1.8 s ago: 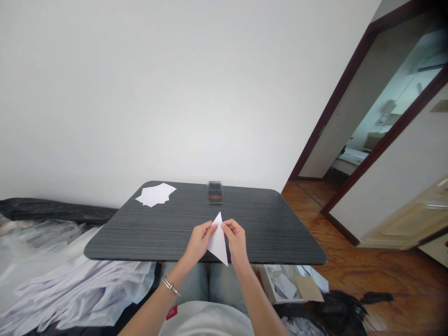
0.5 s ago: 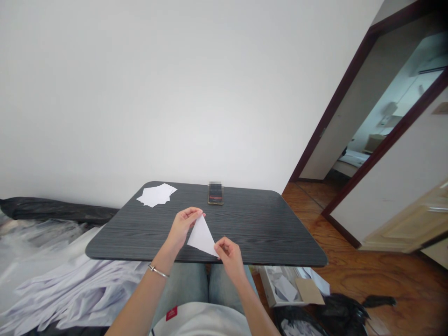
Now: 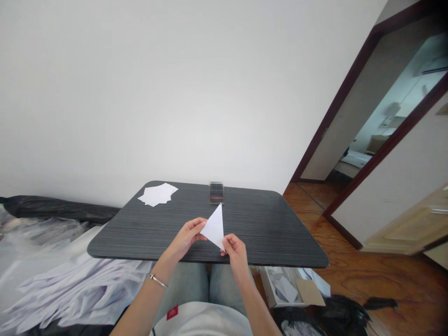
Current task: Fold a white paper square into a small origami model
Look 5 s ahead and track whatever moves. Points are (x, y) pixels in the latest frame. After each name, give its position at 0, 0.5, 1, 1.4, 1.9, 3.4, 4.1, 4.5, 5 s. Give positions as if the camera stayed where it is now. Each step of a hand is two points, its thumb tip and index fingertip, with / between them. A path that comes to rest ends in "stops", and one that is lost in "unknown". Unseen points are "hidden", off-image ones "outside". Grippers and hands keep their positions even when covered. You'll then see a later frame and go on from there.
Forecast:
white paper square: (214, 228) (213, 229) (225, 231) (220, 232) (222, 226) (221, 229) (218, 225) stops
left hand: (208, 224)/(211, 226) (214, 229)/(215, 232) (222, 234)/(221, 238) (211, 226)/(208, 233) (207, 222)/(209, 218) (211, 230)/(213, 218) (216, 233)/(216, 231) (213, 229)/(211, 223) (215, 232)/(212, 226)
right hand: (222, 239)/(222, 244) (221, 238)/(221, 241) (220, 241)/(219, 226) (231, 234)/(228, 234) (230, 228)/(225, 231) (227, 237)/(227, 232) (229, 230)/(226, 232) (226, 231)/(227, 236) (225, 229)/(226, 237)

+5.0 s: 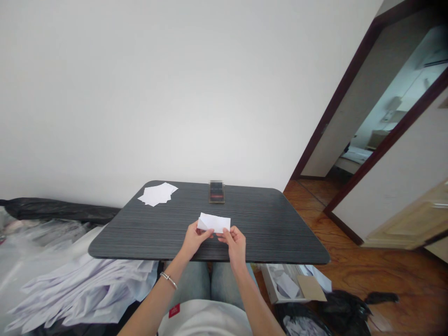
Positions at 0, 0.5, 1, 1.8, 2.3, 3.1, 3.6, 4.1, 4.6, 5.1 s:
white paper square: (214, 223) (216, 224) (218, 223) (218, 223) (219, 223) (220, 225) (222, 227) (223, 226) (222, 226) (219, 225)
left hand: (214, 231)/(211, 225) (213, 227)/(212, 223) (215, 227)/(215, 223) (219, 229)/(215, 222) (219, 230)/(216, 222) (220, 232)/(201, 205) (219, 229)/(214, 223) (220, 230)/(217, 221) (220, 229)/(216, 221) (217, 228)/(213, 219)
right hand: (224, 228)/(226, 235) (226, 228)/(228, 235) (228, 227)/(231, 236) (229, 228)/(233, 236) (230, 227)/(233, 236) (228, 227)/(227, 222) (228, 228)/(227, 224) (229, 227)/(228, 223) (231, 226)/(228, 225) (234, 224)/(231, 225)

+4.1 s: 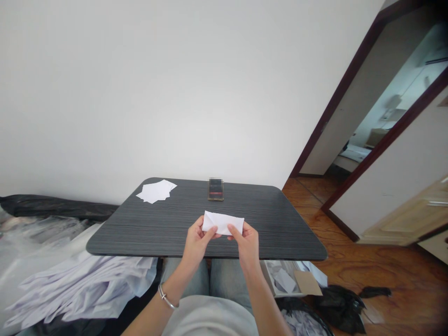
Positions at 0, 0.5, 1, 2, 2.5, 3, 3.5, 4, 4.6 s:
white paper square: (223, 223) (222, 223) (219, 222) (221, 222) (218, 222) (217, 222) (216, 222) (209, 219) (216, 222)
left hand: (220, 227)/(217, 218) (220, 227)/(216, 219) (217, 226)/(212, 217) (213, 225)/(208, 210) (220, 229)/(213, 215) (220, 229)/(212, 212) (219, 229)/(211, 212) (213, 225)/(204, 209) (218, 229)/(210, 210)
right hand: (229, 224)/(228, 220) (231, 223)/(228, 222) (234, 221)/(231, 222) (231, 222)/(229, 227) (229, 223)/(226, 230) (223, 228)/(222, 231) (221, 230)/(221, 235) (238, 225)/(238, 232) (219, 232)/(218, 234)

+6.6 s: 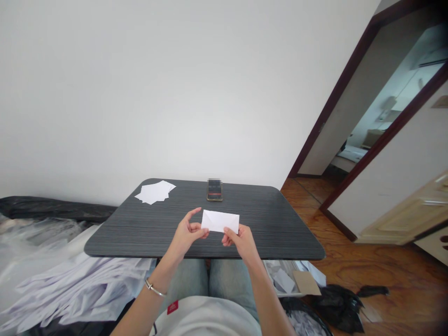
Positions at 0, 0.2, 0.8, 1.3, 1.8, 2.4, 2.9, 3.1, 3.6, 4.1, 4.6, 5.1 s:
white paper square: (221, 221) (224, 220) (218, 225) (211, 221) (213, 223) (214, 223) (218, 222) (218, 224) (214, 224) (214, 236) (216, 229) (218, 230)
left hand: (210, 229)/(201, 209) (203, 226)/(195, 207) (216, 230)/(214, 235) (210, 225)/(208, 230) (215, 233)/(214, 226) (215, 233)/(213, 221) (204, 217)/(210, 217) (199, 215)/(207, 216) (210, 227)/(204, 212) (210, 234)/(208, 215) (214, 229)/(215, 224) (214, 231)/(216, 228)
right hand: (224, 227)/(224, 238) (228, 225)/(228, 236) (217, 235)/(216, 241) (229, 229)/(230, 234) (222, 230)/(221, 235) (230, 225)/(224, 224) (231, 225)/(224, 224) (225, 232)/(223, 223) (223, 234)/(223, 219) (226, 230)/(229, 221) (226, 227)/(226, 229) (225, 229)/(221, 224)

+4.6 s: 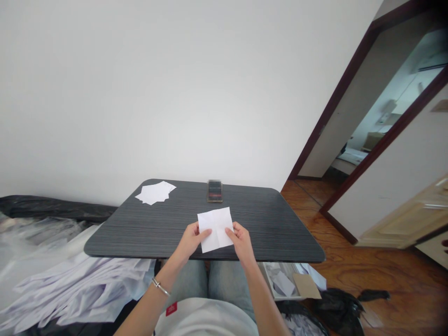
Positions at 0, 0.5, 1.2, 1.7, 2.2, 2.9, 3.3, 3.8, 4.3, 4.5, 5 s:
white paper square: (216, 230) (217, 231) (219, 236) (219, 243) (220, 244) (221, 245) (220, 245) stops
left hand: (213, 230)/(214, 225) (213, 232)/(216, 229) (206, 227)/(209, 230) (220, 236)/(218, 234) (221, 238)/(219, 237) (220, 236)/(218, 240) (221, 234)/(217, 239) (218, 228)/(216, 238) (220, 234)/(217, 228) (221, 234)/(217, 226) (220, 233)/(218, 230)
right hand: (225, 228)/(225, 230) (224, 230)/(220, 225) (230, 232)/(231, 236) (232, 235)/(228, 245) (233, 237)/(229, 245) (232, 238)/(229, 245) (232, 237)/(228, 243) (230, 230)/(228, 238) (233, 231)/(231, 239) (233, 232)/(231, 240) (233, 233)/(232, 243)

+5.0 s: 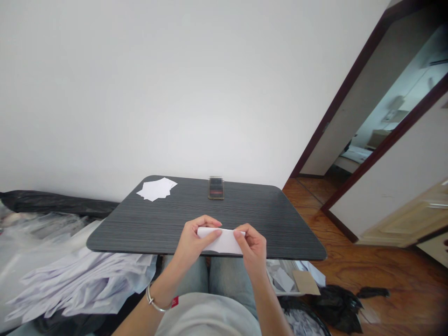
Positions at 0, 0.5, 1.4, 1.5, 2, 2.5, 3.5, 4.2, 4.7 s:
white paper square: (221, 240) (219, 241) (225, 230) (223, 232) (219, 228) (218, 229) (219, 228) (219, 226) (216, 222)
right hand: (236, 231)/(235, 241) (232, 230)/(232, 239) (227, 228)/(227, 233) (225, 229)/(226, 233) (227, 226)/(227, 229) (223, 228)/(221, 228) (222, 230)/(223, 228) (222, 231)/(223, 225) (227, 224)/(225, 229)

